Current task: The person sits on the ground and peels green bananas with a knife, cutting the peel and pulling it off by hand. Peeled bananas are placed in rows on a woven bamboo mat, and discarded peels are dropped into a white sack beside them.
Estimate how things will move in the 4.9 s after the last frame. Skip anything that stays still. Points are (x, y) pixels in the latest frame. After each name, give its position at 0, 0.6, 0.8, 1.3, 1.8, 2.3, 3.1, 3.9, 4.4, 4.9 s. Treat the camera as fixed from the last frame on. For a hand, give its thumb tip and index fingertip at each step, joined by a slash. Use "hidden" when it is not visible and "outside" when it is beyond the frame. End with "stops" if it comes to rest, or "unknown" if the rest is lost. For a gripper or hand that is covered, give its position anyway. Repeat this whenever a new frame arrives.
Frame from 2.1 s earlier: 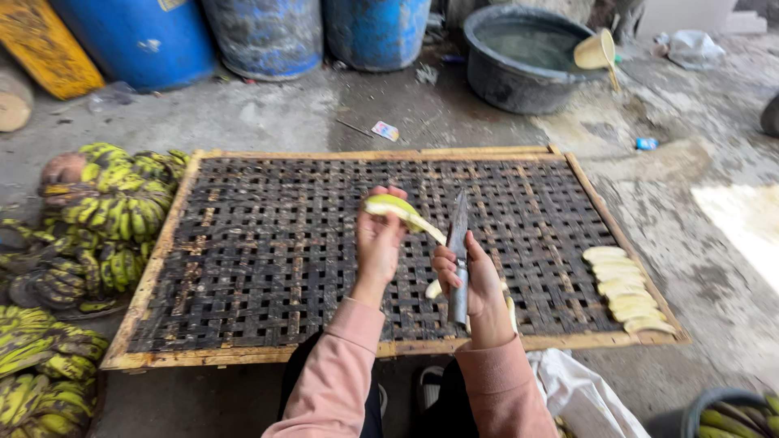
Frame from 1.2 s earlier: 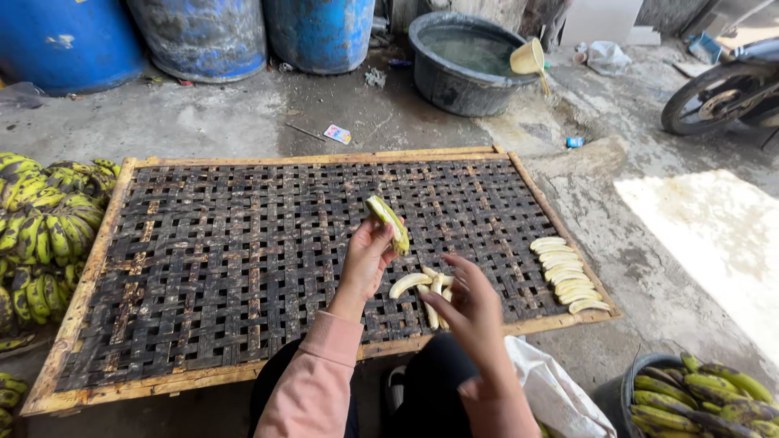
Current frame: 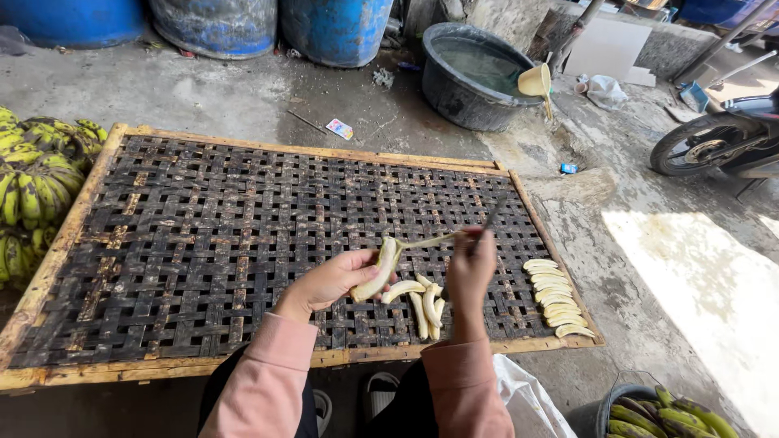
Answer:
metal knife: (484, 225) (579, 315) (610, 344) outside outside (662, 397) (363, 237) (333, 257) (363, 253) (389, 250)
single banana: (379, 270) (410, 250) (441, 263) (640, 408) (693, 429) (615, 355) (328, 207) (320, 226) (353, 241) (368, 248)
left hand: (379, 268)/(395, 266) (409, 254)/(407, 247) (441, 263)/(442, 255) (650, 397)/(666, 411) (701, 434)/(704, 431) (591, 360)/(617, 343) (292, 179)/(316, 172) (285, 192)/(306, 191) (333, 206)/(357, 210) (382, 235)/(386, 230)
right hand: (459, 230)/(460, 232) (535, 341)/(544, 336) (486, 289)/(496, 277) (707, 434)/(682, 427) outside (627, 372)/(626, 357) (372, 255)/(367, 218) (344, 271)/(340, 239) (362, 257)/(359, 223) (390, 262)/(401, 223)

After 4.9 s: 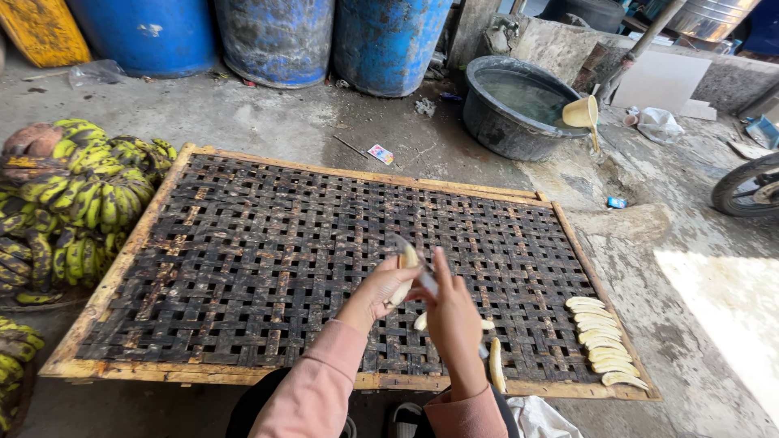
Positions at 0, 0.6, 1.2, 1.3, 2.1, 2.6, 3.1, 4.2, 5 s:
metal knife: (426, 280) (504, 277) (475, 317) (471, 317) (469, 314) (465, 312) (453, 311) (444, 310) (444, 311)
single banana: (404, 275) (453, 315) hidden hidden hidden hidden hidden hidden hidden
left hand: (420, 263)/(424, 258) (456, 273)/(449, 272) (399, 267)/(404, 266) (399, 267)/(405, 266) (392, 265)/(397, 263) (394, 266)/(399, 264) (390, 267)/(394, 266) (383, 266)/(386, 266) (382, 265)/(387, 265)
right hand: (427, 292)/(441, 253) (497, 286)/(536, 264) (493, 305)/(478, 292) (491, 306)/(475, 291) (489, 303)/(472, 289) (486, 303)/(466, 289) (474, 301)/(454, 287) (467, 301)/(448, 284) (467, 299)/(448, 284)

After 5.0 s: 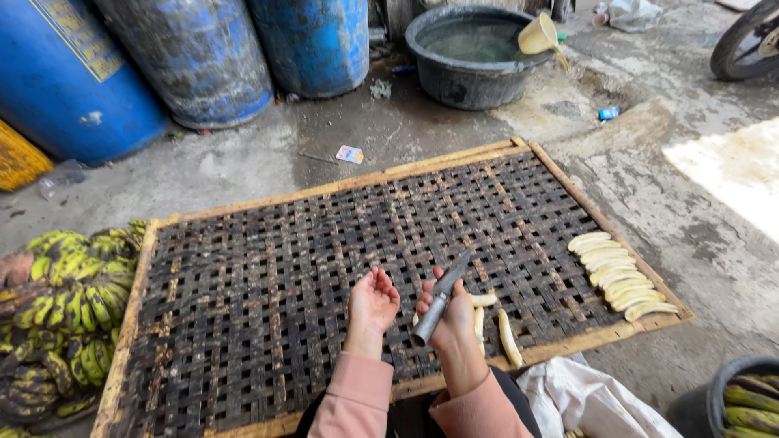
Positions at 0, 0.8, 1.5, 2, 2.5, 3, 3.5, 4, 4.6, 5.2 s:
metal knife: (441, 298) (446, 298) (447, 298) (449, 300) (450, 300) (453, 297) (458, 298) (459, 299) (450, 308) (535, 320)
left hand: (369, 272)/(375, 269) (370, 275)/(375, 273) (370, 275)/(376, 272) (373, 275)/(378, 273) (375, 273)/(380, 273) (376, 273)/(381, 270) (379, 273)/(384, 269) (381, 273)/(387, 270) (383, 287)/(387, 285) (382, 307)/(386, 306)
right hand: (460, 278)/(436, 270) (464, 280)/(441, 270) (465, 280)/(442, 271) (467, 281)/(443, 270) (470, 280)/(446, 270) (471, 278)/(448, 269) (476, 280)/(452, 270) (477, 281)/(453, 270) (467, 289)/(444, 279) (553, 297)/(521, 281)

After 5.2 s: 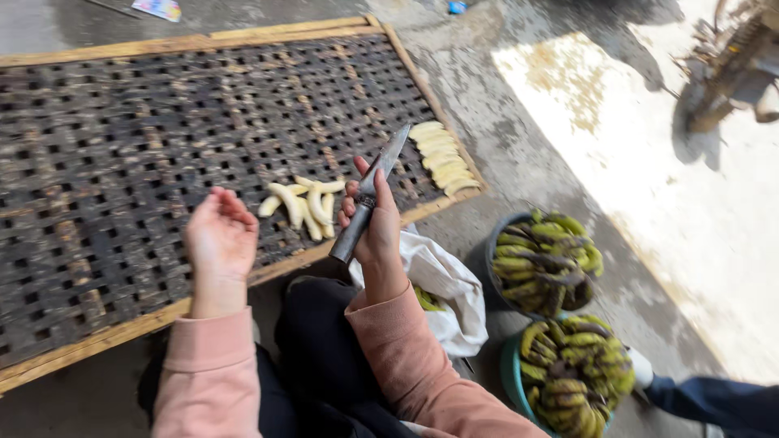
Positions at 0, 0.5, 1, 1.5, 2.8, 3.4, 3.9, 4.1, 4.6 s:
metal knife: (369, 195) (528, 325) (594, 265) (578, 247) (288, 171) (346, 219) (544, 307) (568, 312) (543, 248)
small bunch of green bananas: hidden (562, 273) (562, 273) (556, 268) (279, 221) (182, 222) (168, 227) stops
left hand: (212, 195)/(217, 194) (380, 198)/(384, 198) (391, 233)/(394, 234) (393, 229)/(395, 229) (200, 207)/(204, 213) (178, 218)/(147, 223) (222, 236)/(224, 227) (211, 238)/(210, 229) (253, 208)/(247, 199)
right hand: (384, 173)/(358, 160) (506, 331)/(510, 322) (581, 264)/(585, 262) (563, 263)/(563, 256) (295, 202)/(289, 189) (326, 232)/(326, 222) (529, 296)/(537, 293) (548, 312)/(557, 308) (543, 267)/(548, 255)

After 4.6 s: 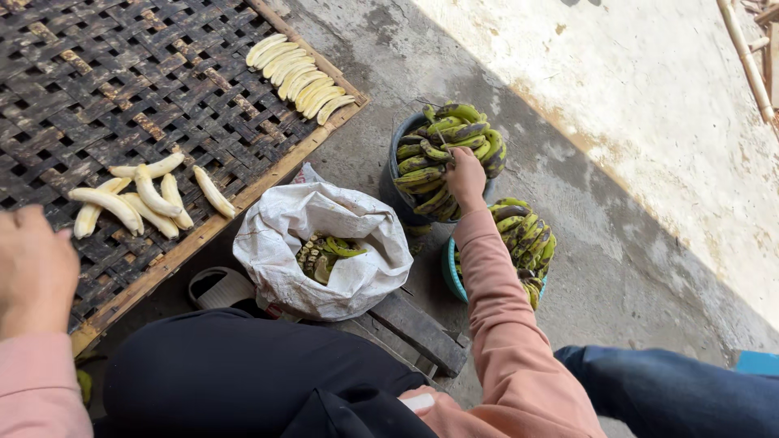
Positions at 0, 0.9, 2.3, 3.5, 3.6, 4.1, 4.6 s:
metal knife: (444, 144) (354, 203) (359, 198) (376, 250) (368, 250) (368, 217) (372, 197)
single banana: (436, 150) (299, 208) (277, 204) (270, 134) (278, 131) (272, 140) (251, 178)
white sack: (321, 249) (321, 249) (357, 169) (353, 203) (352, 200) (349, 212) (337, 220)
left hand: (66, 226)/(48, 219) (301, 190)/(306, 197) (317, 205)/(275, 211) (282, 147)/(266, 140) (269, 127)/(271, 131) (295, 151)/(261, 140) (280, 192)/(255, 163)
right hand: (450, 164)/(451, 150) (338, 217)/(338, 202) (384, 222)/(372, 201) (391, 262)/(383, 254) (390, 269)/(386, 264) (388, 240)/(387, 207) (372, 195)/(370, 167)

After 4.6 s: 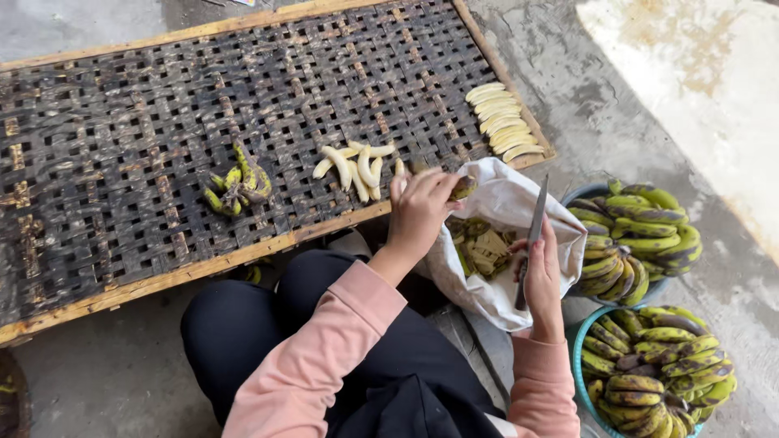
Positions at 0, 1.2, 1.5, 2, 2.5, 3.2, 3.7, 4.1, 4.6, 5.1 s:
metal knife: (533, 241) (463, 208) (502, 200) (510, 239) (522, 196) (532, 219) (519, 206) (594, 229) (467, 232) (452, 239)
single banana: (448, 183) (476, 199) (473, 210) (438, 184) (478, 196) (422, 178) (472, 200) (471, 204) (423, 179) (411, 185)
left hand: (464, 201)/(457, 172) (460, 177)/(475, 186) (473, 206)/(486, 191) (442, 180)/(452, 165) (490, 211)/(479, 188) (407, 162)/(413, 158) (489, 201)/(481, 187) (479, 220)/(491, 189) (416, 155)/(422, 136) (388, 151)/(404, 136)
right hand: (534, 239)/(543, 215) (469, 222)/(494, 194) (508, 206)/(500, 198) (521, 220)/(518, 224) (489, 195)/(493, 194) (503, 214)/(504, 214) (494, 218)/(495, 213) (566, 229)/(563, 230) (475, 234)/(470, 207) (464, 240)/(452, 214)

